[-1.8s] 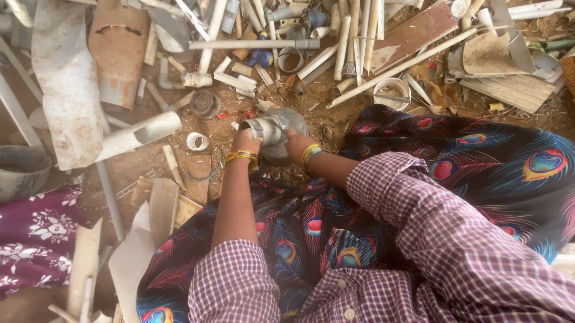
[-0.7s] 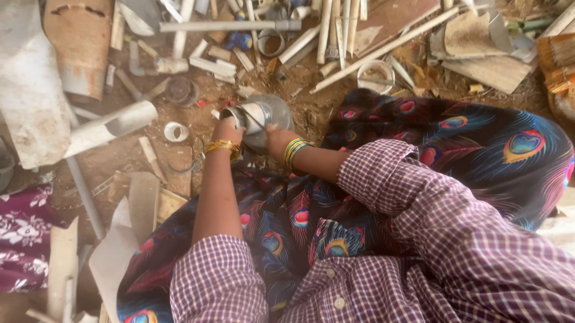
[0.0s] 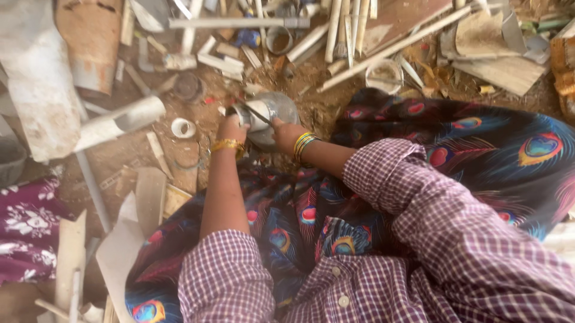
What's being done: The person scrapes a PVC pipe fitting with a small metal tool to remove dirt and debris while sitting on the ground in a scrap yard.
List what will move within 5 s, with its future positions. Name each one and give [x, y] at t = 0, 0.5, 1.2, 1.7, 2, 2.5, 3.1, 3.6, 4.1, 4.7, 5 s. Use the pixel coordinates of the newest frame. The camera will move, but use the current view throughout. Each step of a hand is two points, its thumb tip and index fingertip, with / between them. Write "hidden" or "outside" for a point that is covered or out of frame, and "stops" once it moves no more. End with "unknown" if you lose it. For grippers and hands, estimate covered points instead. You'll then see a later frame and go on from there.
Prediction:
knife with green and blue handle: [262, 118] [267, 119] [273, 121] [270, 110] [264, 116] [268, 119] [268, 118] [268, 117] [269, 118] [269, 120] [254, 141]
left hand: [250, 125]/[243, 123] [249, 125]/[241, 127] [255, 120]/[247, 120] [254, 116]/[249, 114] [255, 117]/[250, 117] [246, 121]/[242, 118] [241, 119]/[235, 117] [239, 119]/[234, 120] stops
right hand: [276, 138]/[280, 128] [280, 139]/[282, 130] [284, 142]/[285, 132] [285, 133]/[285, 124] [277, 132]/[280, 127] [277, 136]/[279, 126] [272, 141]/[275, 129] [277, 146]/[277, 134] [276, 143]/[278, 136] [274, 144]/[276, 137] [269, 146]/[271, 139]

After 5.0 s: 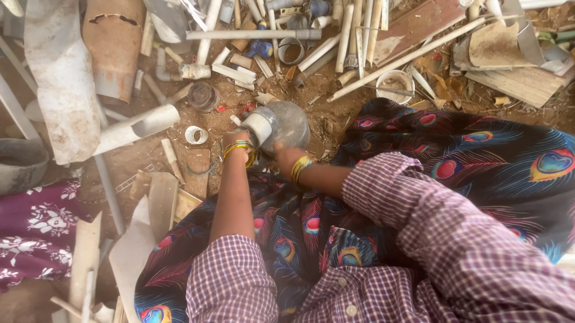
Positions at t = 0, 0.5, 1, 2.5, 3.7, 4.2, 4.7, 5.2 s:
knife with green and blue handle: [267, 151] [270, 125] [282, 126] [279, 125] [284, 129] [280, 131] [280, 119] [282, 135]
left hand: [251, 130]/[246, 132] [256, 134]/[251, 131] [260, 135]/[254, 126] [261, 127]/[253, 125] [250, 123]/[250, 126] [262, 129]/[254, 128] [266, 130]/[256, 126] [260, 125]/[253, 121]
right hand: [281, 156]/[283, 149] [281, 148]/[285, 140] [296, 151]/[294, 141] [291, 148]/[293, 142] [290, 153]/[291, 147] [295, 150]/[295, 140] [293, 144]/[293, 136] [293, 149]/[294, 143]

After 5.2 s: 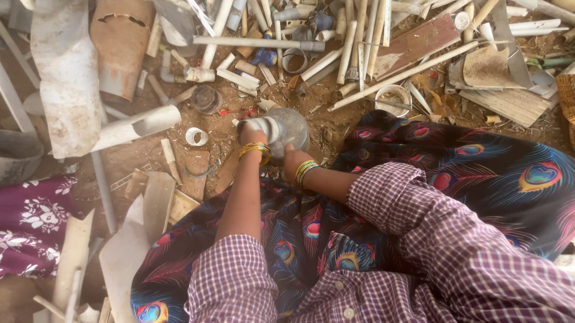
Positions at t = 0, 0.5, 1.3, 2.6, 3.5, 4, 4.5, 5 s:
grey PVC pipe fitting: [262, 129] [258, 131] [253, 130] [267, 129] [263, 103] [254, 99] [249, 73] [230, 54]
knife with green and blue handle: [282, 142] [280, 131] [278, 138] [288, 134] [286, 114] [268, 98] [289, 86] [242, 86]
left hand: [261, 131]/[254, 126] [257, 129]/[252, 128] [269, 134]/[265, 131] [264, 135]/[258, 128] [236, 104]/[244, 112] [231, 98]/[239, 109] [229, 70]/[239, 75] [198, 69]/[213, 64]
right hand: [293, 156]/[294, 150] [289, 162]/[290, 150] [293, 156]/[296, 149] [293, 151]/[295, 145] [290, 128]/[290, 114] [284, 126]/[287, 117] [292, 104]/[300, 96] [271, 107]/[273, 90]

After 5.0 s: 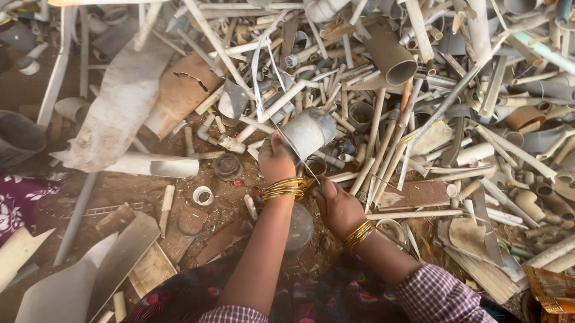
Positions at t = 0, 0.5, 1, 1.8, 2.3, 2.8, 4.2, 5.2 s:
grey PVC pipe fitting: [306, 133] [309, 135] [320, 135] [329, 136] [339, 139] [337, 139] [311, 128] [318, 131]
knife with green and blue handle: [303, 161] [339, 152] [323, 166] [326, 160] [340, 162] [359, 135] [344, 133] [341, 135]
left hand: [275, 133]/[286, 134] [275, 133]/[287, 135] [287, 133]/[297, 135] [298, 138]/[309, 138] [319, 143]/[320, 143] [319, 144]/[321, 145] [303, 136]/[308, 141] [282, 133]/[292, 132]
right hand: [322, 188]/[328, 175] [340, 178]/[343, 174] [336, 177]/[345, 166] [331, 187]/[343, 182] [348, 173]/[356, 168] [352, 168]/[361, 167] [342, 175]/[354, 173] [346, 171]/[354, 170]

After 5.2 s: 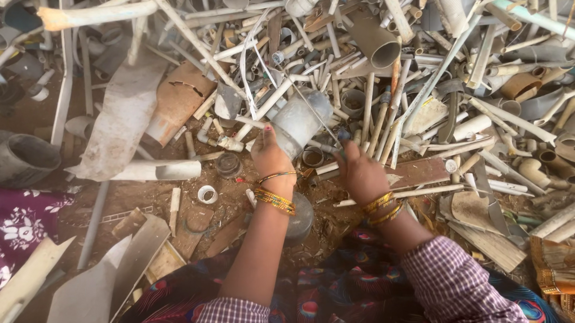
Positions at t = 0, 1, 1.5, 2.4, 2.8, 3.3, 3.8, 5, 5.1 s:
grey PVC pipe fitting: [299, 122] [298, 117] [335, 129] [356, 119] [355, 118] [326, 127] [301, 118] [310, 123] [314, 121]
knife with green and blue handle: [323, 124] [304, 148] [392, 108] [412, 119] [412, 117] [351, 130] [316, 158] [307, 144] [309, 144]
left hand: [264, 127]/[275, 126] [262, 130]/[272, 124] [291, 124]/[308, 124] [337, 137]/[333, 129] [334, 134]/[317, 126] [303, 124]/[307, 129] [292, 123]/[293, 127] [278, 134]/[288, 134] [279, 133]/[288, 134]
right hand: [331, 159]/[340, 158] [328, 171]/[334, 156] [371, 133]/[375, 136] [389, 125]/[389, 132] [392, 124]/[393, 133] [352, 148]/[356, 140] [325, 173]/[336, 165] [319, 169]/[327, 158] [322, 168]/[329, 156]

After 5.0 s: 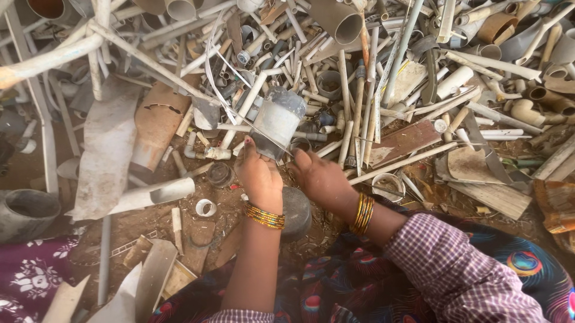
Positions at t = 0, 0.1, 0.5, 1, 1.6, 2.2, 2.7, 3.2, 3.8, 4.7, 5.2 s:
grey PVC pipe fitting: [277, 122] [280, 119] [264, 115] [300, 126] [273, 124] [258, 121] [253, 122] [251, 122] [257, 119] [276, 148] [287, 115]
knife with green and blue handle: [277, 144] [279, 143] [321, 117] [343, 97] [289, 136] [297, 147] [272, 136] [283, 147] [276, 142] [310, 113] [329, 115]
left hand: [248, 140]/[258, 138] [248, 139]/[257, 138] [236, 138]/[246, 141] [267, 130]/[271, 125] [265, 130]/[264, 125] [258, 134]/[255, 130] [256, 137]/[255, 128] [255, 139]/[256, 131] [256, 136]/[256, 134] [236, 131]/[248, 128] [253, 131]/[288, 129]
right hand: [294, 166]/[300, 153] [296, 164]/[301, 151] [325, 134]/[324, 129] [326, 129]/[333, 125] [300, 151]/[306, 146] [301, 159]/[311, 154] [292, 158]/[303, 156] [293, 160]/[301, 151] [288, 155]/[300, 151] [307, 135]/[304, 136] [320, 124]/[315, 130]

